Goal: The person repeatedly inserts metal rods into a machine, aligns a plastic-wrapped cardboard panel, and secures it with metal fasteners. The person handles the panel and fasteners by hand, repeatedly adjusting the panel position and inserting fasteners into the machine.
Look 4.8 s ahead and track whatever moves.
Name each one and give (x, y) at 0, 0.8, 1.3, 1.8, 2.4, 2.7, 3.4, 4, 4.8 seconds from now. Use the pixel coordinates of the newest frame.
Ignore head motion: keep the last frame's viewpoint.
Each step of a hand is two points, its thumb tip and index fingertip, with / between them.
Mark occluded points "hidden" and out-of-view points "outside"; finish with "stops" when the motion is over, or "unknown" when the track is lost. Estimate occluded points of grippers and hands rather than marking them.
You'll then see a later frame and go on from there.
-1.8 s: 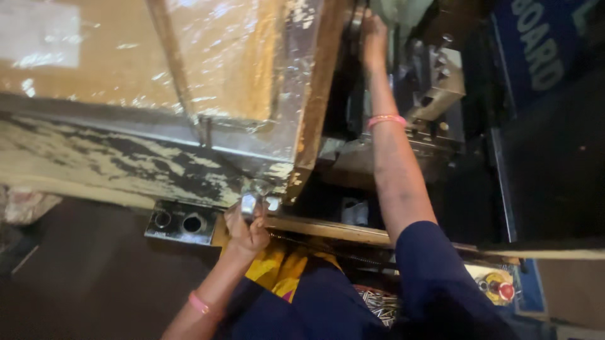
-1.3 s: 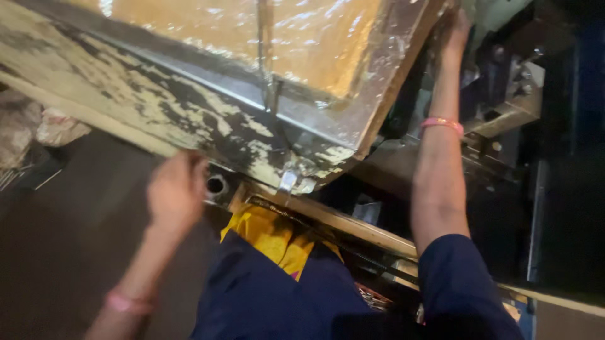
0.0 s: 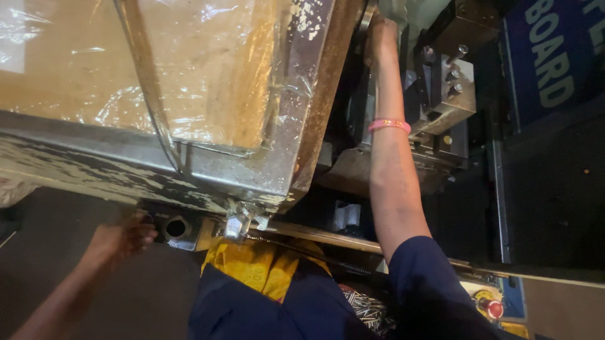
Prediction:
sliding machine door with plastic-wrapped cardboard panel: (161, 109) (161, 109) (161, 109) (177, 156) (301, 199) (339, 213) (383, 215) (476, 216) (476, 216)
thin steel rod: hidden hidden hidden (393, 190) (519, 300) hidden hidden hidden hidden
left hand: (138, 215)/(148, 227) (144, 230)/(137, 224) (192, 231)/(187, 219) (235, 245)/(218, 214) (340, 260)/(341, 234) (417, 262)/(420, 234) (530, 270)/(536, 250) (549, 298)/(581, 295) (276, 172)/(245, 145)
right hand: (380, 12)/(367, 27) (378, 6)/(373, 26) (362, 47)/(364, 64) (382, 180)/(375, 178) (517, 311)/(509, 288) outside (483, 333)/(481, 304) (561, 319)/(566, 295) (599, 256)/outside

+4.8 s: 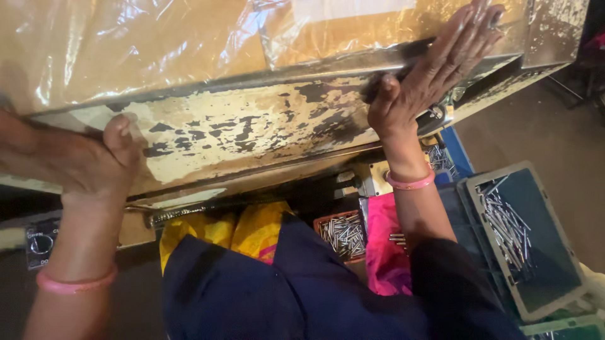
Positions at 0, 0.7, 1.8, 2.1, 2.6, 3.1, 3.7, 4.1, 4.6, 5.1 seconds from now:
left hand: (128, 131)/(70, 110) (119, 122)/(10, 88) (100, 102)/outside (109, 99)/(3, 32) (118, 101)/(28, 35) (119, 106)/(40, 40) (125, 106)/(51, 47) stops
right hand: (393, 80)/(465, 17) (392, 75)/(462, 7) (403, 74)/(462, 10) (406, 76)/(461, 12) (406, 81)/(452, 17) (406, 77)/(450, 15) (407, 81)/(452, 16) (406, 82)/(451, 18) (406, 80)/(455, 16) (408, 79)/(459, 15)

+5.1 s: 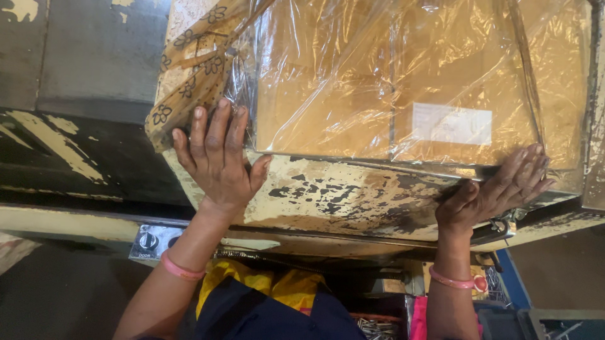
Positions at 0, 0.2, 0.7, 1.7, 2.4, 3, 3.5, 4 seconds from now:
left hand: (268, 156)/(242, 111) (269, 154)/(243, 110) (268, 156)/(243, 111) (267, 156)/(242, 111) (266, 157)/(244, 113) (258, 154)/(237, 107) (254, 161)/(230, 119) (235, 156)/(226, 148)
right hand: (476, 182)/(521, 146) (477, 183)/(522, 145) (476, 184)/(519, 147) (476, 185)/(519, 148) (472, 187)/(507, 151) (467, 182)/(503, 148) (467, 187)/(502, 154) (472, 206)/(482, 206)

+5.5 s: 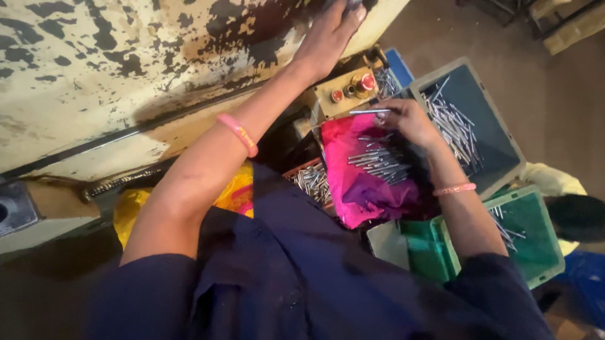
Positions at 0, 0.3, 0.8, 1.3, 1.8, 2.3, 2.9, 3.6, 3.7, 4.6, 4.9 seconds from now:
sliding machine door with plastic-wrapped cardboard panel: (161, 61) (100, 60) outside outside outside outside outside outside outside outside outside
thin steel rod: (370, 111) (349, 85) (274, 74) (207, 91) (175, 56) outside outside outside outside hidden hidden
left hand: (361, 11)/outside (304, 32)/(301, 39) outside/(47, 115) (179, 124)/(157, 84) (151, 87)/(147, 62) outside outside (15, 132)/outside (13, 132)/outside (21, 134)/outside (47, 116)/outside
right hand: (382, 116)/(374, 110) (358, 90)/(355, 79) (287, 78)/(284, 66) (232, 92)/(235, 78) (199, 75)/(193, 35) outside outside outside outside outside outside

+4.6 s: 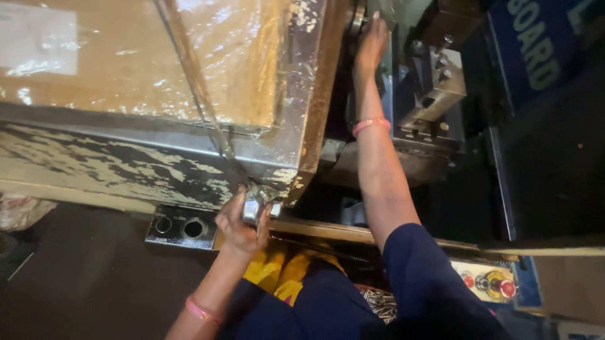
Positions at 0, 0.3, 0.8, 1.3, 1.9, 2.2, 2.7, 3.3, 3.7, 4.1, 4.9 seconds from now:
sliding machine door with plastic-wrapped cardboard panel: (161, 106) (179, 122) (174, 126) (174, 126) (174, 126) (174, 126) (174, 126) (174, 126) (129, 126) (178, 155) (344, 194)
left hand: (266, 205)/(241, 192) (284, 199)/(259, 181) (159, 216)/(142, 222) (160, 222)/(152, 231) (156, 221)/(162, 228) (166, 224)/(162, 229) (162, 230)/(149, 231) (173, 219)/(156, 215) (250, 229)/(249, 211) (260, 227)/(245, 205) (427, 243)/(429, 224)
right hand: (375, 12)/(367, 15) (359, 17)/(349, 20) (375, 20)/(363, 24) (374, 20)/(368, 36) (369, 22)/(356, 22) (369, 22)/(356, 28) (366, 13)/(359, 30) (368, 7)/(361, 22) (362, 24)/(361, 44) (392, 162)/(385, 162) outside

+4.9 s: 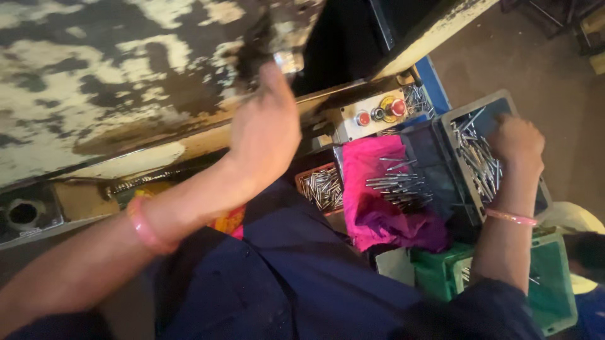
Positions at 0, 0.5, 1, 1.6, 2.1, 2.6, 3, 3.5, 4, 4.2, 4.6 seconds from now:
sliding machine door with plastic-wrapped cardboard panel: (147, 71) (197, 68) (208, 66) outside stops
left hand: (279, 102)/(269, 76) (376, 71)/(374, 45) (393, 70)/(395, 47) (117, 38)/outside outside outside (4, 37)/outside (10, 32)/outside (5, 31)/outside (6, 29)/outside outside
right hand: (496, 131)/(493, 116) (386, 155)/(376, 115) (386, 159)/(376, 125) (392, 6)/outside outside outside outside outside outside stops

